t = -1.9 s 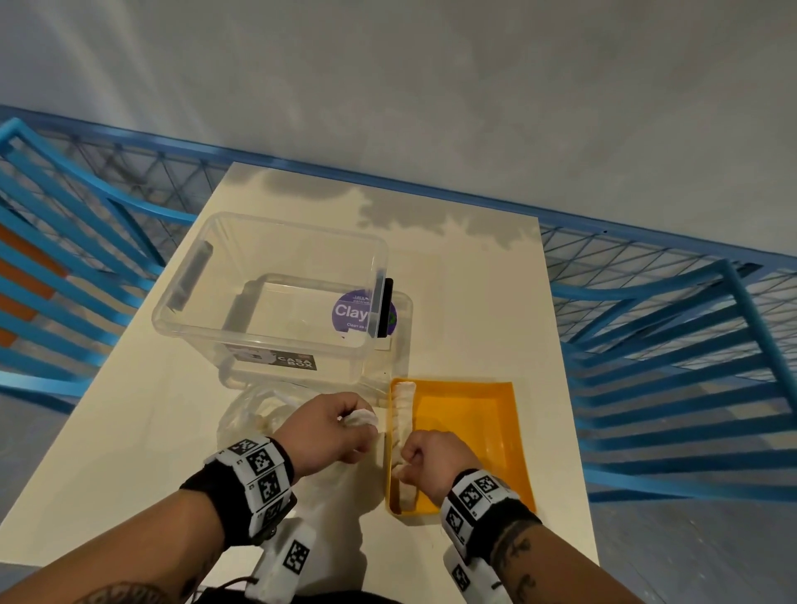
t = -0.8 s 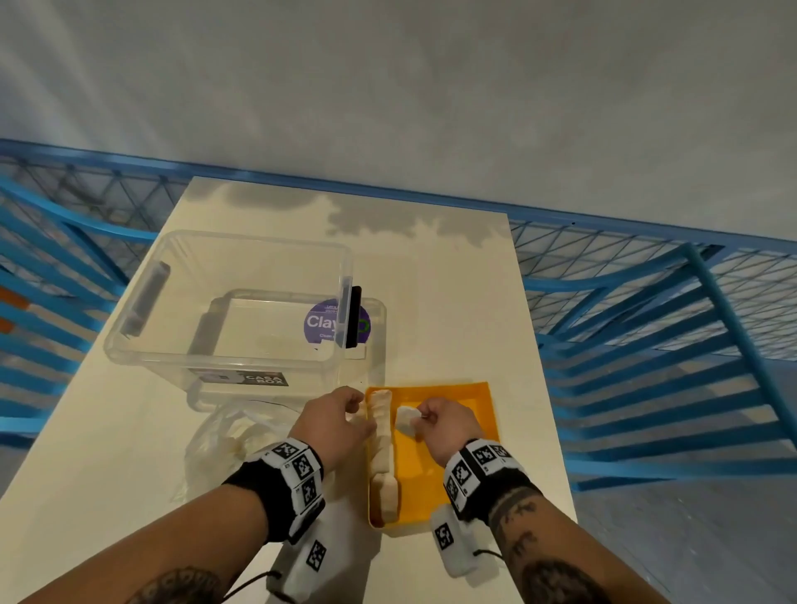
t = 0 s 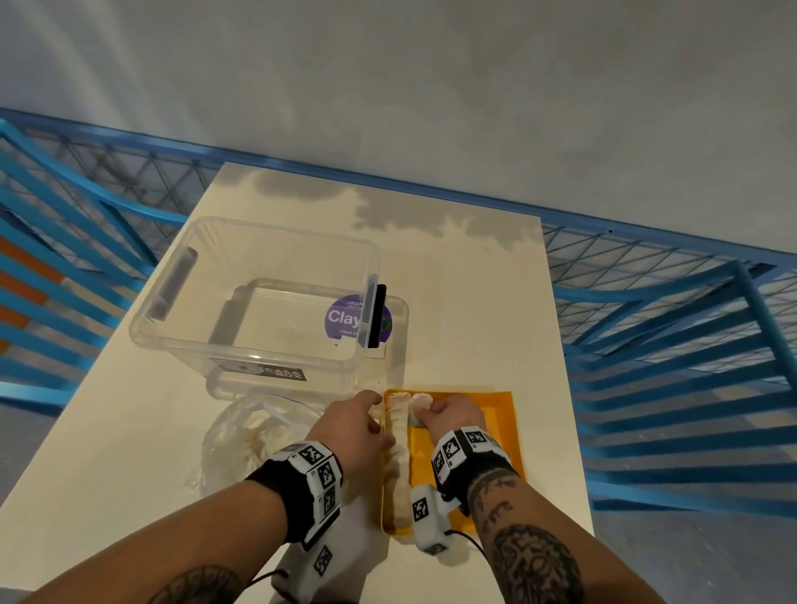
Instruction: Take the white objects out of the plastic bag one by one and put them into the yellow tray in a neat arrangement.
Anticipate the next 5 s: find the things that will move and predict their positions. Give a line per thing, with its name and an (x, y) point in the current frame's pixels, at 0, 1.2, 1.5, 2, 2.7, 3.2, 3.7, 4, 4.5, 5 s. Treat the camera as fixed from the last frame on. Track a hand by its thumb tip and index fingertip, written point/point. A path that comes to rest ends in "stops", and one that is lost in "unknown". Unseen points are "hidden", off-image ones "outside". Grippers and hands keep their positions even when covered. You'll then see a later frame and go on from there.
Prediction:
white soft piece: hidden hidden hidden (385, 414) (413, 425) (425, 479) (420, 421) (420, 419) hidden hidden
white soft piece: hidden hidden hidden hidden hidden hidden hidden hidden (400, 442) (417, 433)
left hand: (393, 430)/(384, 396) (305, 464)/(278, 468) (290, 440)/(282, 436) (393, 433)/(394, 434) (417, 437)/(408, 423) (392, 424)/(384, 407) (393, 428)/(385, 409) (396, 417)/(382, 412) (426, 420)/(419, 409) (433, 436)/(421, 429)
right hand: (419, 406)/(431, 410) (413, 517)/(431, 543) (411, 516)/(429, 539) (399, 406)/(407, 410) (417, 420)/(416, 419) (419, 466)/(424, 464) (421, 406)/(428, 408) (425, 405)/(440, 408) (416, 428)/(422, 428) (433, 427)/(430, 427)

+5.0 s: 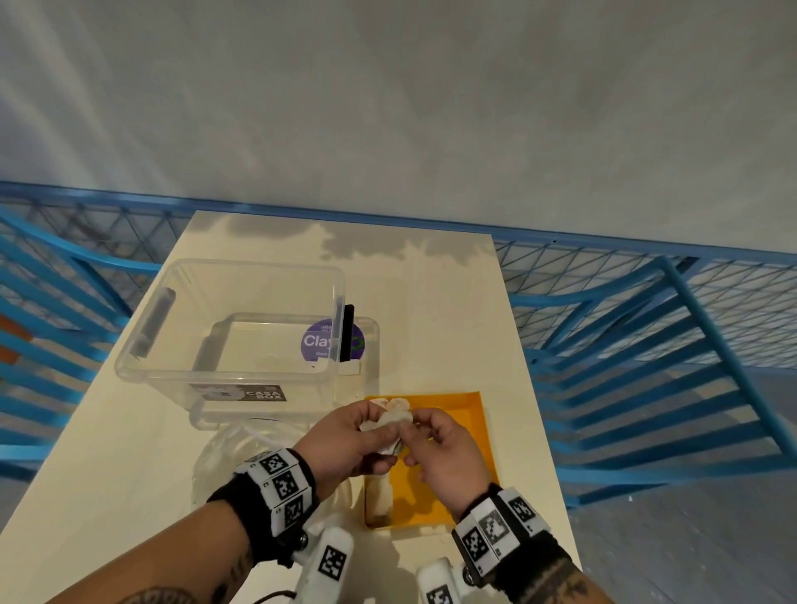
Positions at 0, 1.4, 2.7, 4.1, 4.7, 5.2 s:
white soft piece: (389, 430) (406, 459) hidden (399, 433) stops
white soft piece: hidden hidden (384, 425) (401, 452) stops
left hand: (403, 430)/(392, 426) (390, 434)/(383, 438) (400, 439)/(393, 379) (370, 448)/(372, 409) (326, 422)/(339, 418) (289, 490)/(279, 455)
right hand: (402, 422)/(399, 423) (403, 439)/(402, 438) (391, 412)/(395, 416) (400, 435)/(415, 426) (409, 462)/(417, 463) (399, 515)/(405, 528)

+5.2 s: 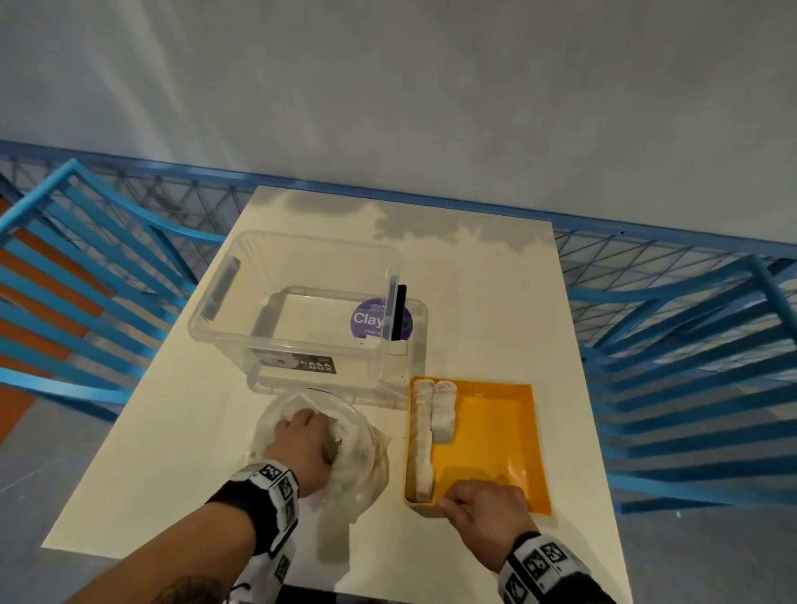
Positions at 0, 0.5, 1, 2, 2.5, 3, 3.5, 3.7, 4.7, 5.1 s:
white soft piece: hidden hidden (302, 404) (426, 406) (427, 412) (462, 448) (443, 440) stops
white soft piece: hidden hidden hidden hidden hidden (378, 390) (379, 384) (387, 386) (437, 401) (459, 452)
left hand: (335, 458)/(326, 424) (334, 445)/(332, 441) (317, 416)/(319, 413) (446, 385)/(445, 399) (444, 421)/(443, 413) (393, 397)/(398, 396) (394, 396)/(396, 392) (401, 395)/(402, 393) (446, 404)/(437, 411) (411, 418)/(408, 421)
right hand: (441, 495)/(445, 509) (441, 495)/(447, 505) (439, 496)/(447, 510) (441, 406)/(451, 413) (442, 402)/(439, 382) (461, 433)/(462, 439) (446, 422)/(448, 421) (443, 420)/(444, 413) (448, 399)/(448, 401) (463, 432)/(461, 434)

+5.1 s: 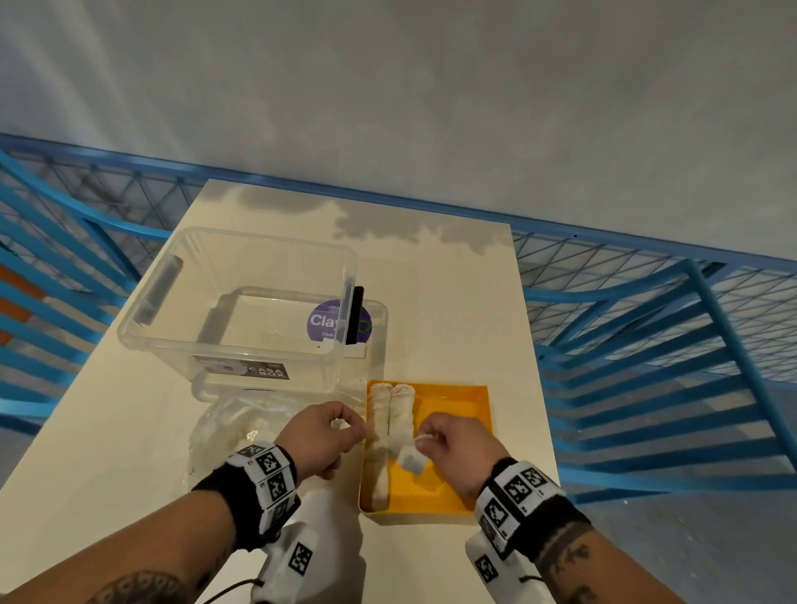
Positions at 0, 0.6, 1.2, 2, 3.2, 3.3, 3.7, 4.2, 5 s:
white soft piece: (413, 458) (396, 457) stops
white soft piece: hidden hidden (361, 414) (416, 451) (401, 470) stops
white soft piece: hidden hidden hidden hidden hidden hidden hidden (406, 406) (414, 451)
left hand: (366, 425)/(363, 428) (367, 437)/(361, 413) (364, 435)/(376, 407) (415, 434)/(428, 423) (367, 453)/(360, 427) (366, 453)/(360, 426) (364, 418)/(370, 416) (412, 409)/(419, 395) (370, 428)/(374, 423)
right hand: (419, 438)/(417, 440) (401, 438)/(402, 436) (396, 414)/(399, 422) (421, 424)/(408, 413) (398, 455)/(403, 448) (397, 455)/(402, 448) (402, 428)/(408, 425) (412, 412)/(415, 415) (421, 428)/(415, 430)

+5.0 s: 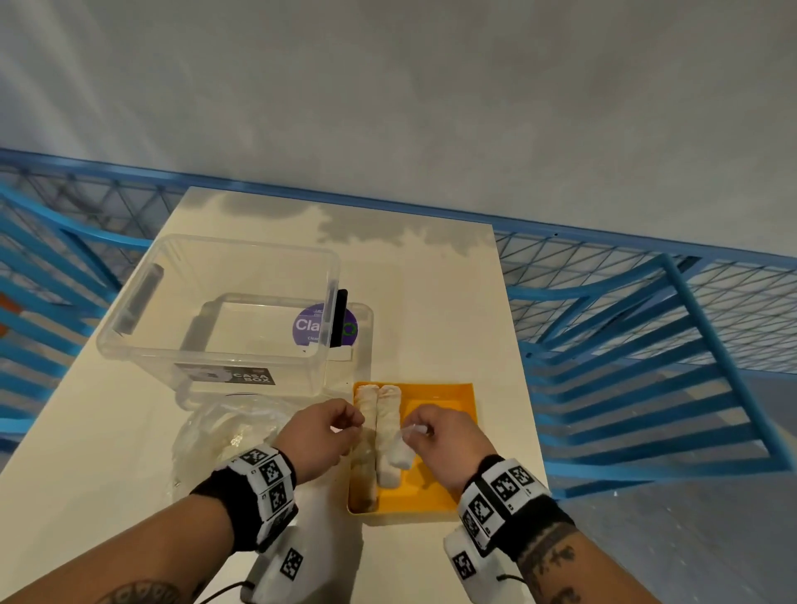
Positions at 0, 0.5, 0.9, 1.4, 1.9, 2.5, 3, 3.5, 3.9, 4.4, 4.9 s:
white soft piece: (401, 451) (392, 492) (386, 493) stops
white soft piece: hidden hidden hidden hidden hidden hidden (257, 419) (246, 381) (326, 366) (410, 400) (411, 409)
left hand: (357, 429)/(360, 424) (359, 454)/(363, 423) (357, 456)/(363, 423) (244, 432)/(252, 430) (266, 471)/(263, 442) (260, 466)/(252, 469) (258, 422)/(250, 442) (247, 375)/(257, 399) (334, 368)/(329, 397) (406, 411)/(385, 418) (400, 386)/(396, 400)
right hand: (407, 427)/(401, 429) (388, 471)/(389, 472) (385, 469)/(387, 461) (397, 494)/(406, 509) (400, 499)/(409, 512) (400, 498)/(411, 512) (399, 498)/(411, 513) (396, 497)/(409, 518) (404, 467)/(406, 482) (427, 381)/(419, 393) (417, 417)/(414, 413)

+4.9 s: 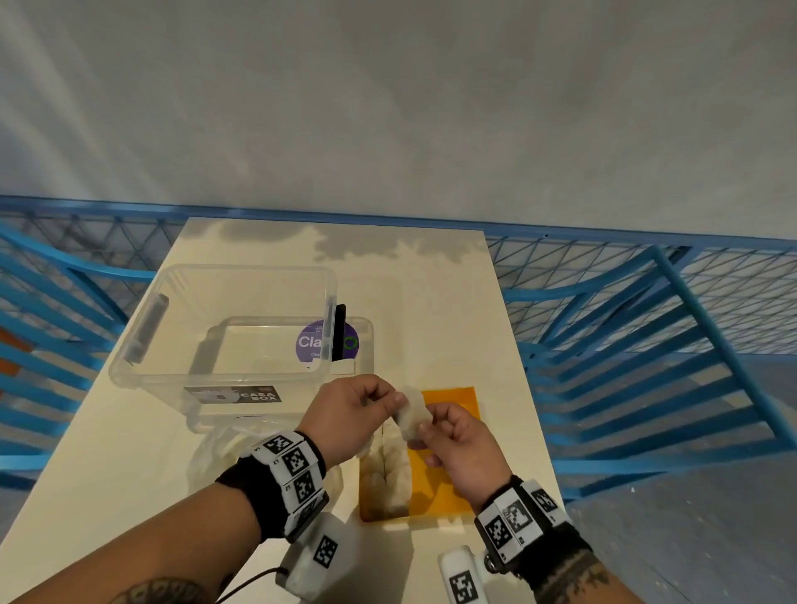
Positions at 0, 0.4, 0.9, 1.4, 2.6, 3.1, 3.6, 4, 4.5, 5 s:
white soft piece: (412, 415) (419, 403) (416, 406) (418, 434) hidden (413, 404) stops
white soft piece: hidden hidden hidden (362, 404) (390, 401) (418, 443) (413, 416) stops
white soft piece: hidden hidden hidden hidden hidden hidden hidden hidden (383, 419) (394, 448)
left hand: (400, 393)/(397, 407) (408, 396)/(411, 396) (408, 400)/(407, 377) (364, 409)/(357, 418) (391, 408)/(386, 418) (363, 427)/(354, 422) (364, 441)/(359, 419) (360, 417)/(357, 408) (374, 351)/(393, 363) (360, 353)/(383, 370)
right hand: (419, 422)/(416, 419) (430, 405)/(421, 403) (424, 395)/(421, 390) (420, 423)/(418, 421) (391, 397)/(389, 396) (421, 433)/(424, 431) (419, 404)/(420, 403) (422, 401)/(426, 398) (375, 437)/(374, 444) (401, 455)/(408, 459)

